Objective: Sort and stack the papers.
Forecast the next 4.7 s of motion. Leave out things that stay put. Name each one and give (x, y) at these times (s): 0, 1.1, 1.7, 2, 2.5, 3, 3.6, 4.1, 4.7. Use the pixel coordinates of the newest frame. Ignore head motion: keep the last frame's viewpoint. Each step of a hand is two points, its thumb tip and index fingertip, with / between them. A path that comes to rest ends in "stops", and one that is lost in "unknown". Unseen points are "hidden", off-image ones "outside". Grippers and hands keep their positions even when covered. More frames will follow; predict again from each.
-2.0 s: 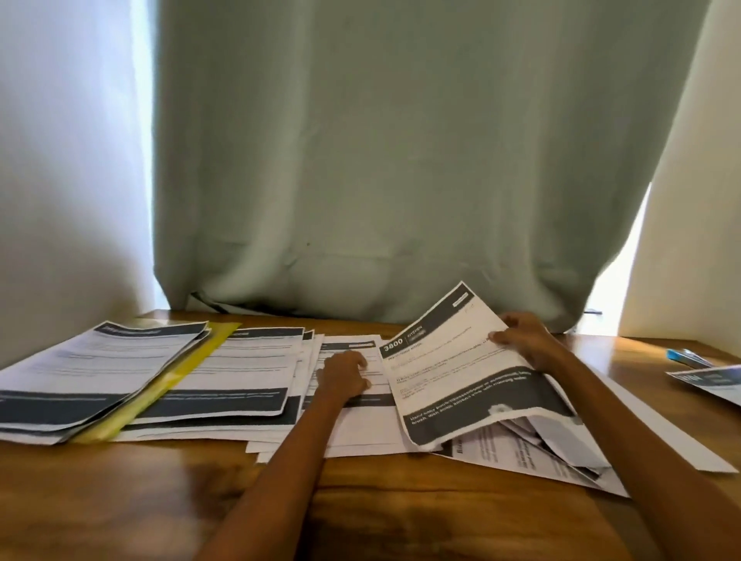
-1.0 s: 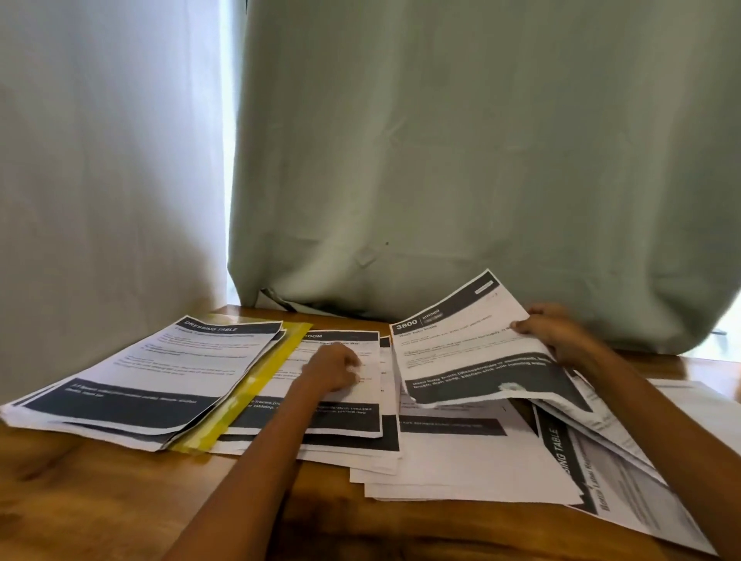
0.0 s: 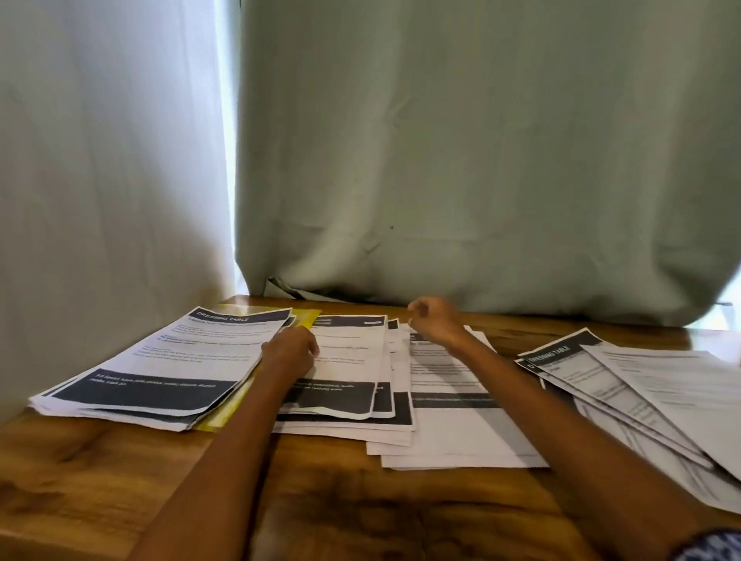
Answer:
white text sheet with thin grey header: (689, 393) (616, 371) (603, 369) (599, 371) (596, 391) (590, 385) (587, 371) (541, 354) (487, 334)
left hand: (309, 356)/(319, 349) (541, 322)/(536, 320) (498, 339)/(504, 334) (497, 340)/(501, 335) (477, 370)/(467, 362) (474, 367)/(465, 359) (476, 369)/(465, 359) (360, 347)/(357, 339) (309, 376)/(293, 361)
right hand: (410, 317)/(410, 306) (534, 334)/(525, 306) (605, 334)/(604, 330) (604, 334)/(600, 330) (628, 366)/(624, 351) (623, 363)/(627, 349) (624, 349)/(629, 338) (574, 331)/(577, 318) (535, 325)/(540, 314)

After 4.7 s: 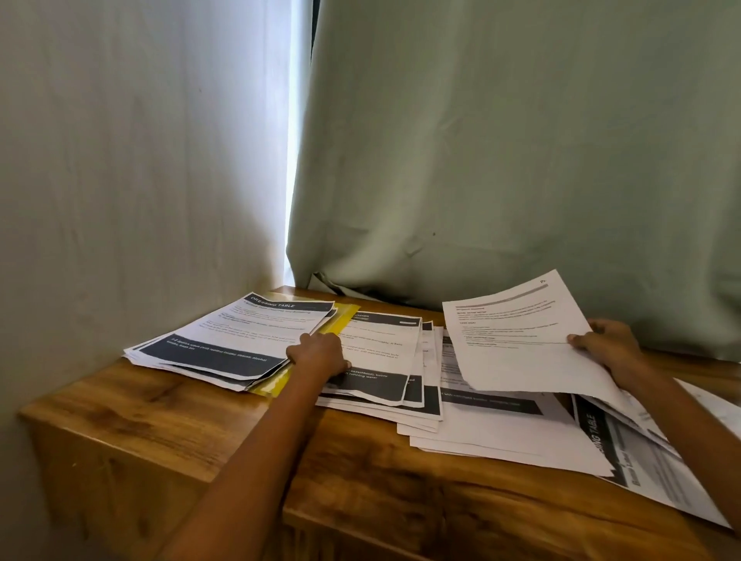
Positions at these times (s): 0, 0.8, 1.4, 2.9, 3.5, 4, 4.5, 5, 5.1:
white text sheet with thin grey header: (521, 341) (373, 342) (372, 331) (365, 358) stops
Dressing Table jewelry sheet: outside outside outside outside (643, 395) (644, 376) (633, 380) (540, 325) (496, 317)
left hand: (348, 363)/(334, 349) (322, 335)/(321, 329) (325, 343)/(336, 334) (556, 364)/(550, 357) (508, 346)/(497, 334) (514, 343)/(505, 331) (506, 342)/(496, 329) (366, 323)/(365, 313) (321, 321)/(323, 313)
right hand: (571, 340)/(578, 330) (417, 310)/(418, 299) (407, 319)/(410, 301) (590, 352)/(598, 358) (637, 337)/(641, 334) (630, 355)/(622, 351) (620, 362)/(612, 357) (578, 334)/(575, 324) (541, 326)/(540, 316)

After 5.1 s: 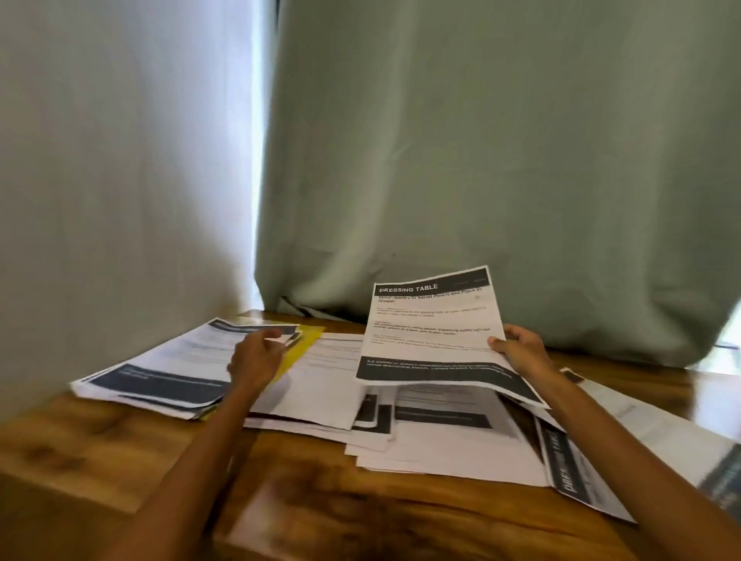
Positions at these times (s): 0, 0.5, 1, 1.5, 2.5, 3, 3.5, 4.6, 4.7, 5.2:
Dressing Table jewelry sheet: (434, 335) (228, 346) (226, 355) (284, 356) (284, 356) (284, 356) (284, 356) hidden hidden hidden
Dressing Table serum transfer sheet: (654, 437) (654, 437) (654, 437) (679, 448) (560, 401) (564, 401) (510, 352) (246, 353) (244, 355) (273, 352)
Dressing Table bottle label sheet: (591, 477) (591, 477) (591, 477) (591, 477) (591, 477) (591, 477) (591, 477) (591, 477) (591, 477) (669, 483)
left hand: (279, 345)/(282, 337) (150, 356)/(143, 364) (224, 369)/(205, 357) (436, 362)/(425, 353) (502, 373)/(495, 359) (507, 375)/(501, 362) (429, 340)/(416, 325) (276, 370)/(241, 345) (311, 362)/(284, 344) (502, 374)/(503, 369)
right hand: (491, 341)/(492, 332) (315, 341)/(314, 333) (339, 344)/(348, 328) (530, 399)/(540, 384) (616, 359)/(619, 349) (615, 362)/(608, 362) (566, 337)/(573, 320) (367, 335)/(370, 332) (409, 348)/(408, 344) (606, 421)/(606, 397)

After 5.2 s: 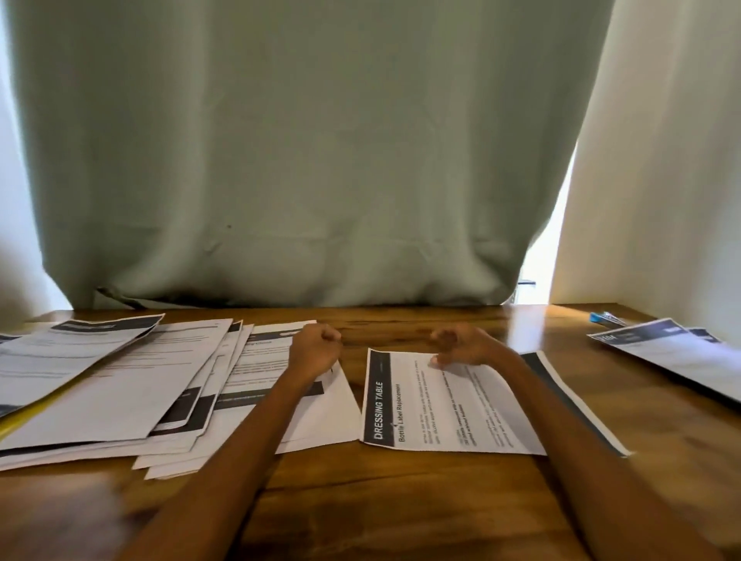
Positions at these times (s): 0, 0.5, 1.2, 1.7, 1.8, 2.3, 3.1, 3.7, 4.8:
Dressing Table bottle label sheet: (475, 403) (424, 368) (324, 312) outside outside outside outside (297, 253) (487, 276)
stack of Dressing Table sheets: (46, 368) (46, 368) (46, 368) (46, 368) (46, 368) outside outside (299, 238) (486, 276)
left hand: (337, 338)/(339, 333) (345, 332)/(321, 321) (256, 310)/(250, 300) outside outside outside outside (263, 260)/(261, 248) (403, 310)/(387, 287)
right hand: (428, 363)/(431, 341) (457, 314)/(457, 322) (369, 306)/(373, 291) (92, 349)/(100, 339) (53, 363)/(63, 355) outside/(29, 356) (11, 376)/(38, 351) (368, 270)/(372, 254) (496, 294)/(517, 283)

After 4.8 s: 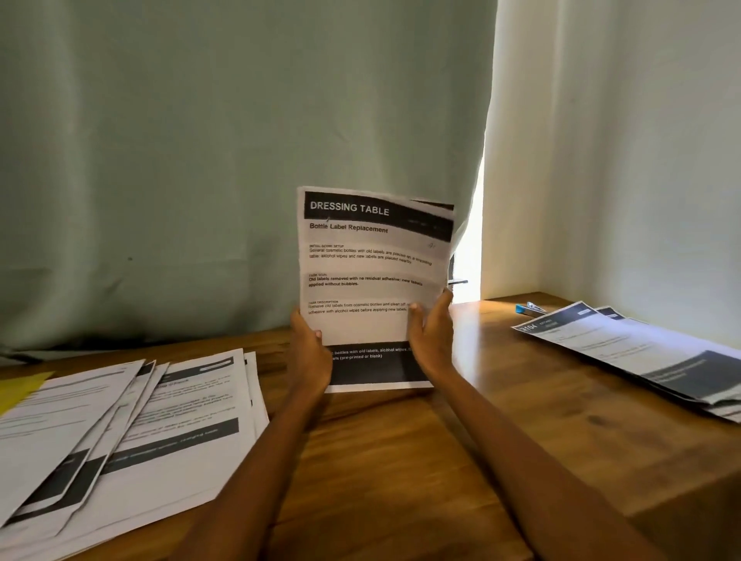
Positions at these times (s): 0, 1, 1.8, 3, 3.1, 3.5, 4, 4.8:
white text sheet with thin grey header: (52, 428) (52, 428) (52, 428) (52, 428) (52, 428) (52, 428) (52, 428) (13, 432)
Dressing Table bottle label sheet: (373, 289) (387, 377) stops
stack of Dressing Table sheets: (373, 289) (387, 378) stops
paper stack headed 2652 Screen Cleaning: (168, 445) (168, 445) (257, 347) (201, 319) (208, 351) (247, 396) (243, 406) (243, 406)
stack of mixed printed sheets: (60, 442) (60, 442) (60, 442) (60, 442) (60, 442) (60, 442) (60, 442) (41, 430)
left hand: (321, 328)/(303, 306) (183, 397)/(172, 383) (197, 361)/(192, 366) (180, 360)/(156, 357) (181, 375)/(158, 370) (212, 421)/(205, 402) (30, 427)/(19, 417) outside
right hand: (414, 300)/(433, 286) (270, 368)/(279, 365) (300, 315)/(309, 305) (279, 346)/(305, 305) (276, 361)/(290, 315) (299, 404)/(310, 379) (122, 417)/(144, 402) (73, 406)/(97, 386)

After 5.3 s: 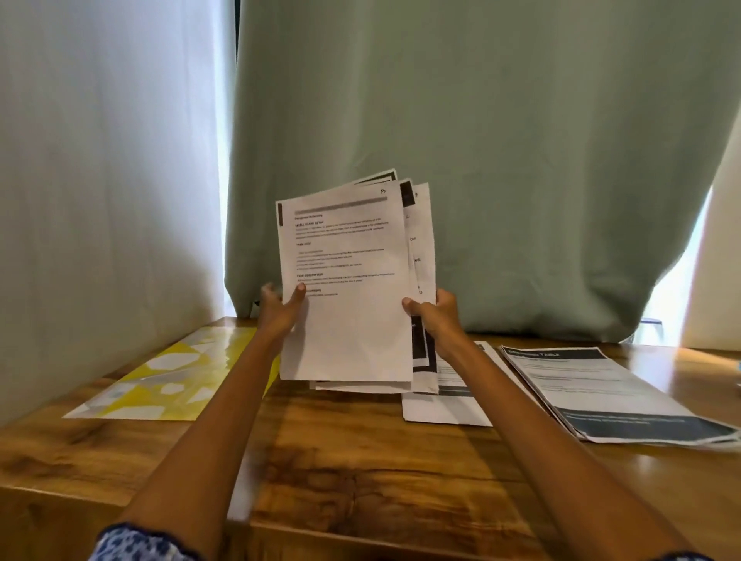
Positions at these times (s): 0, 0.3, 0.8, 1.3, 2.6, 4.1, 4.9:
white text sheet with thin grey header: (345, 287) (330, 271) (335, 298) (330, 330) (338, 350) hidden hidden
stack of mixed printed sheets: (353, 287) (335, 274) (335, 298) (329, 330) (338, 349) hidden hidden
left hand: (302, 283)/(275, 284) (292, 273)/(265, 263) (285, 264)/(267, 258) (278, 316)/(268, 312) (285, 379)/(275, 371) outside outside
right hand: (405, 299)/(412, 290) (382, 294)/(388, 287) (376, 287)/(402, 277) (365, 324)/(382, 312) (377, 366)/(389, 342) outside outside

